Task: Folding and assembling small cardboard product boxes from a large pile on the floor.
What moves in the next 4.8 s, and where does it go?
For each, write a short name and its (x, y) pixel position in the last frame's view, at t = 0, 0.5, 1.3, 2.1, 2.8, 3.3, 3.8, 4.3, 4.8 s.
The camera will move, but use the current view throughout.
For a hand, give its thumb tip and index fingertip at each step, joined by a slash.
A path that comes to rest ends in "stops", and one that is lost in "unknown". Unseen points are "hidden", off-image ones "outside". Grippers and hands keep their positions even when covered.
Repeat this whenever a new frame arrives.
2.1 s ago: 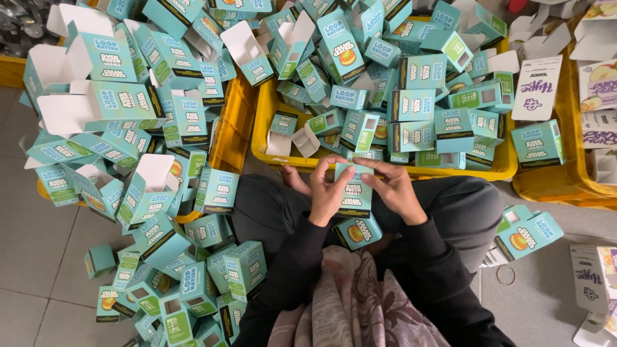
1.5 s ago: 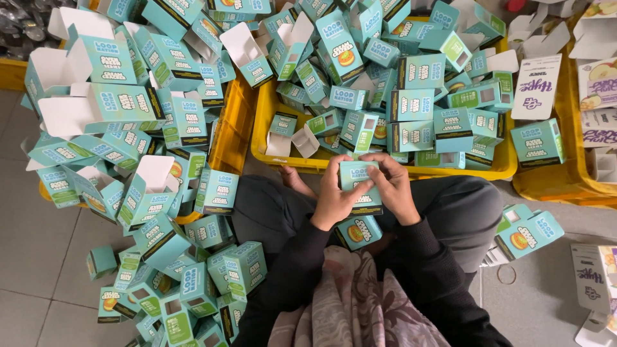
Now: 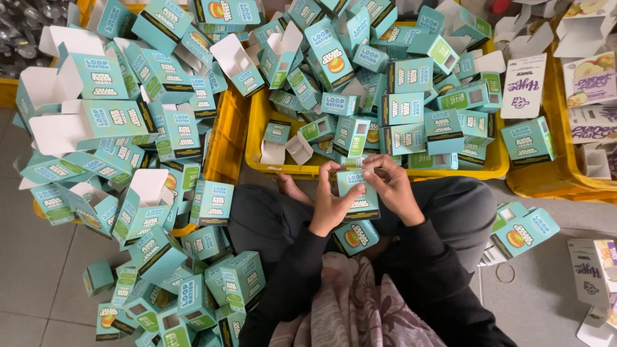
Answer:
teal cardboard product box: (358, 194) (442, 101) (436, 114) stops
teal cardboard product box: (299, 148) (299, 148) (297, 147) (348, 171) (355, 198) (354, 189) stops
left hand: (363, 185)/(339, 166) (319, 170)/(315, 158) (295, 146)/(287, 139) (337, 172)/(326, 141) (343, 179)/(347, 176) (377, 210)/(341, 156) (379, 214)/(344, 157) (368, 201)/(334, 155) (365, 194)/(344, 157)
right hand: (365, 171)/(364, 168) (485, 80)/(520, 73) (448, 150)/(444, 144) (357, 184)/(381, 147) (363, 185)/(375, 180) (369, 174)/(362, 176) (362, 167)/(359, 163) (361, 172)/(351, 164) (358, 181)/(352, 164)

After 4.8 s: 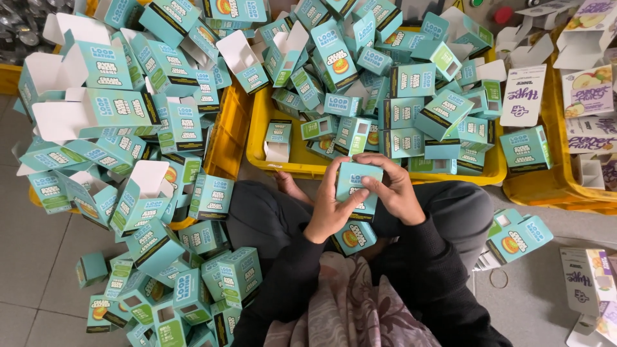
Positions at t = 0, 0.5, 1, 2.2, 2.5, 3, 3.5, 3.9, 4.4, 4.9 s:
teal cardboard product box: (359, 188) (359, 192) (356, 192) (300, 144) (279, 135) (286, 149) (287, 149) (287, 154) (292, 156) (292, 156)
teal cardboard product box: (335, 55) (335, 55) (335, 55) (335, 55) (335, 55) (335, 55) (330, 54) (351, 91) (349, 183) (357, 223)
left hand: (368, 192)/(348, 154) (366, 193)/(348, 165) (362, 189)/(346, 164) (297, 137)/(281, 127) (287, 139)/(266, 124) (306, 144)/(283, 141) (305, 144)/(280, 134) (303, 146)/(287, 138) (356, 196)/(326, 160) (364, 221)/(349, 208)
right hand: (361, 179)/(356, 161) (362, 179)/(357, 168) (358, 177)/(359, 167) (332, 197)/(345, 162) (336, 196)/(342, 171) (330, 158)/(330, 146) (319, 90)/(350, 72) (357, 114)/(369, 131) (384, 191)/(389, 157) (365, 217)/(372, 211)

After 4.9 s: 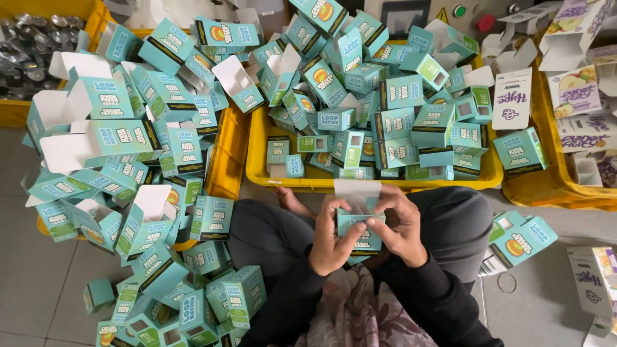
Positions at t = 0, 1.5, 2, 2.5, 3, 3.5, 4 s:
teal cardboard product box: (359, 227) (342, 215) (344, 214) (338, 213) (351, 228) (353, 243) (356, 247)
left hand: (365, 225)/(350, 213) (362, 234)/(319, 179) (362, 237)/(315, 181) (357, 232)/(308, 181) (361, 242)/(339, 197) (345, 233)/(342, 219) (347, 233)/(346, 225)
right hand: (367, 221)/(373, 215) (350, 202)/(341, 188) (350, 200)/(344, 191) (335, 228)/(332, 190) (350, 224)/(351, 202) (362, 230)/(363, 216) (363, 230)/(364, 225)

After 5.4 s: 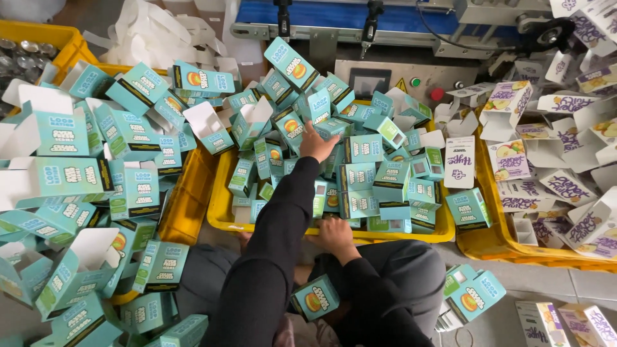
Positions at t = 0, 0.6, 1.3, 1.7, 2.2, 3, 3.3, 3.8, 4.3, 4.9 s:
teal cardboard product box: (291, 127) (291, 127) (291, 131) (299, 113) (277, 218) (286, 288) (288, 299) (291, 301) (283, 308) (287, 299)
left hand: (336, 134)/(310, 122) (309, 132)/(305, 131) (294, 134)/(278, 138) (307, 130)/(286, 124) (279, 193)/(259, 175) (309, 269)/(289, 225) (308, 267)/(295, 229) (307, 267)/(305, 243) (301, 265)/(278, 231) (325, 295)/(282, 237)
right hand: (310, 236)/(321, 228) (306, 241)/(318, 232) (305, 240)/(318, 231) (305, 240)/(319, 229) (319, 234)/(323, 214) (321, 254)/(326, 230) (318, 253)/(323, 247) (319, 254)/(328, 233) (312, 253)/(325, 234) (312, 250)/(310, 238)

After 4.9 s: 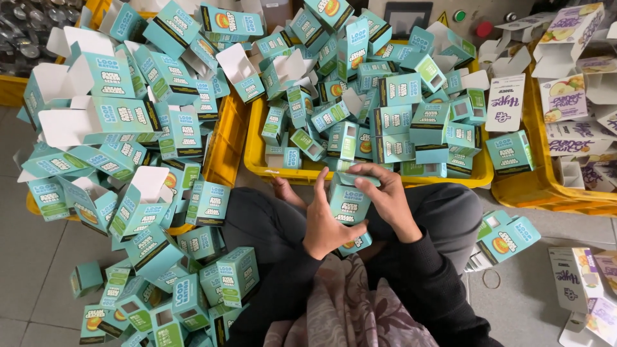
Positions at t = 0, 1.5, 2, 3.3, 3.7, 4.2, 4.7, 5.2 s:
teal cardboard product box: (351, 199) (348, 199) (350, 201) (347, 204) (320, 182) (280, 135) (280, 142) (280, 150)
teal cardboard product box: (287, 72) (287, 72) (287, 72) (287, 72) (287, 72) (287, 72) (282, 77) (340, 141)
left hand: (368, 222)/(326, 168) (365, 224)/(324, 166) (362, 222)/(326, 165) (352, 200)/(336, 179) (330, 180)/(307, 163) (287, 119)/(264, 104) (287, 91)/(285, 88) (340, 140)/(341, 140)
right hand: (355, 181)/(353, 171) (359, 179)/(351, 172) (347, 183)/(351, 176) (348, 186)/(356, 179) (355, 184)/(363, 163) (357, 189)/(365, 173) (357, 193)/(363, 175) (336, 185)/(370, 138)

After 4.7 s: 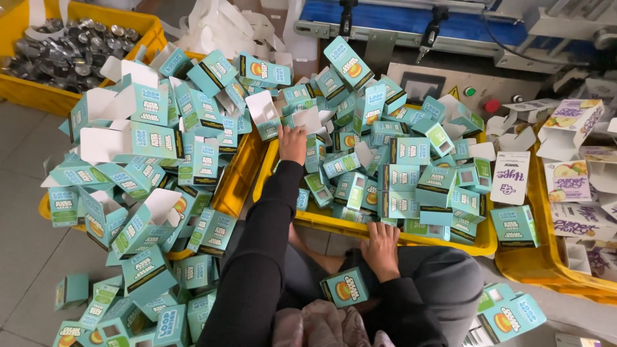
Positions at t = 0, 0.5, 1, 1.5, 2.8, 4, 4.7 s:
teal cardboard product box: (302, 123) (354, 194) (378, 230) (385, 252) (375, 252) (372, 256) (367, 259)
left hand: (305, 137)/(303, 134) (350, 192)/(351, 193) (373, 250)/(349, 201) (378, 248)/(373, 229) (387, 280)/(353, 208) (378, 257)/(367, 218) (364, 241)/(362, 238)
right hand: (361, 243)/(368, 226) (342, 234)/(379, 193) (378, 260)/(400, 212) (382, 256)/(396, 253) (376, 233)/(374, 225) (369, 244)/(374, 229) (367, 239)/(370, 235)

